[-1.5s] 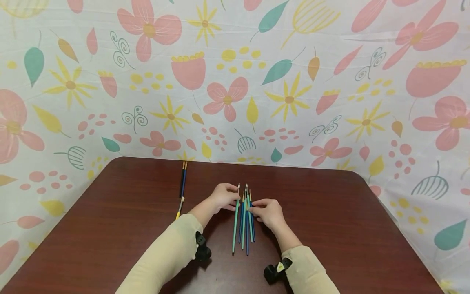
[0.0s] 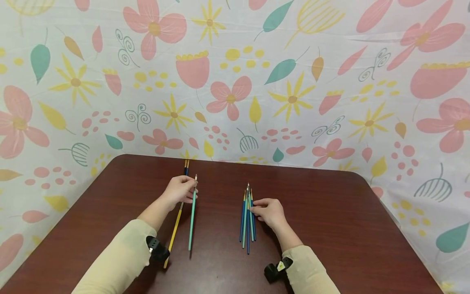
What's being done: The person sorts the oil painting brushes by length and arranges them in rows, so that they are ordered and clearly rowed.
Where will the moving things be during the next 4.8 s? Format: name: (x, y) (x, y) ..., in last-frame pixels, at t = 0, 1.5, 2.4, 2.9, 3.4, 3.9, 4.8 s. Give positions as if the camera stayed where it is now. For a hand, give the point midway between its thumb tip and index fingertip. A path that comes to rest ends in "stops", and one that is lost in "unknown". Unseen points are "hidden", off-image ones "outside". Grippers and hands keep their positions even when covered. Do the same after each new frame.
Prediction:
long mint-green paintbrush: (193, 216) (171, 227) stops
left hand: (203, 183) (186, 198) (186, 198) (188, 188) (197, 183) (212, 183) (236, 187)

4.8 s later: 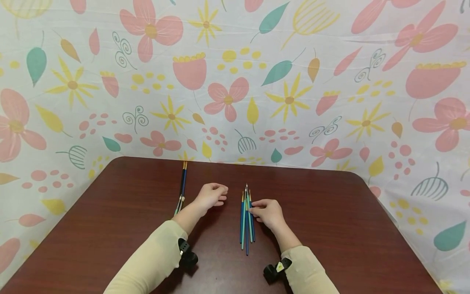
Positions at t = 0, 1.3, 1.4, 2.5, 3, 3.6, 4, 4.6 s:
short blue paintbrush: (242, 217) (242, 217) (242, 216) (241, 216) (241, 216) (238, 217) (233, 214) (221, 201)
left hand: (234, 188) (250, 199) (250, 199) (248, 197) (250, 199) (251, 201) (244, 194) (228, 184)

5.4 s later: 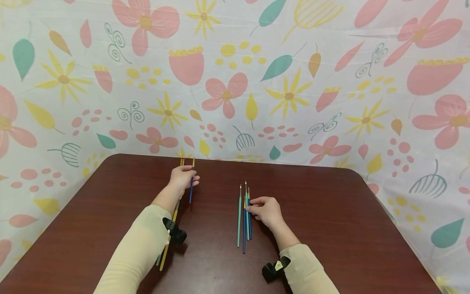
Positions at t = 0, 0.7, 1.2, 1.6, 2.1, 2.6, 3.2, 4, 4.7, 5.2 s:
short blue paintbrush: (192, 182) (177, 173) (176, 176) stops
left hand: (201, 169) (185, 165) (184, 168) (184, 169) (185, 169) (192, 168) (218, 177) (238, 188) (244, 192) (249, 196)

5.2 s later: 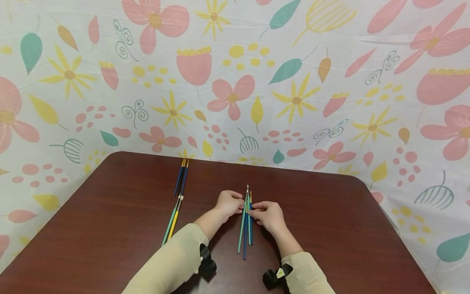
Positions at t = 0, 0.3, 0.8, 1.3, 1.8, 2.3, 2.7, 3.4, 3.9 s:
long mint-green paintbrush: (243, 220) (242, 221) (239, 219) (237, 220) (230, 217) (224, 214) (218, 214) (209, 214) (200, 214)
left hand: (251, 199) (253, 200) (255, 200) (250, 196) (243, 191) (235, 188) (230, 185) (222, 185) (213, 183)

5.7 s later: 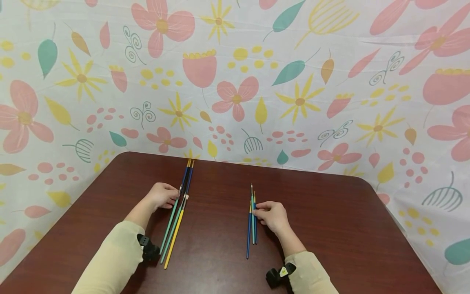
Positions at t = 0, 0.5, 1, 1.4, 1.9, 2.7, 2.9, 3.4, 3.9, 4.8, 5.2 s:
left hand: (186, 193) (187, 196) (186, 197) (187, 196) (187, 197) (187, 186) (190, 185) (202, 185) (217, 188) (248, 202) (258, 203)

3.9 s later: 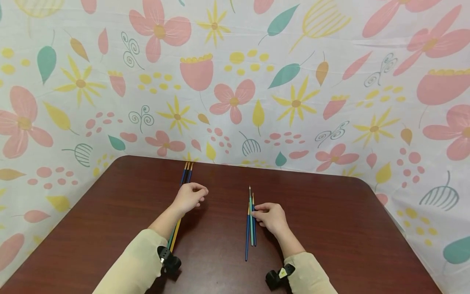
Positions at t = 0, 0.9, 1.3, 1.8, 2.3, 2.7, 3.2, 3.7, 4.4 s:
left hand: (215, 190) (246, 203) (256, 205) (258, 203) (257, 204) (259, 207) (258, 207) (257, 204) (251, 197)

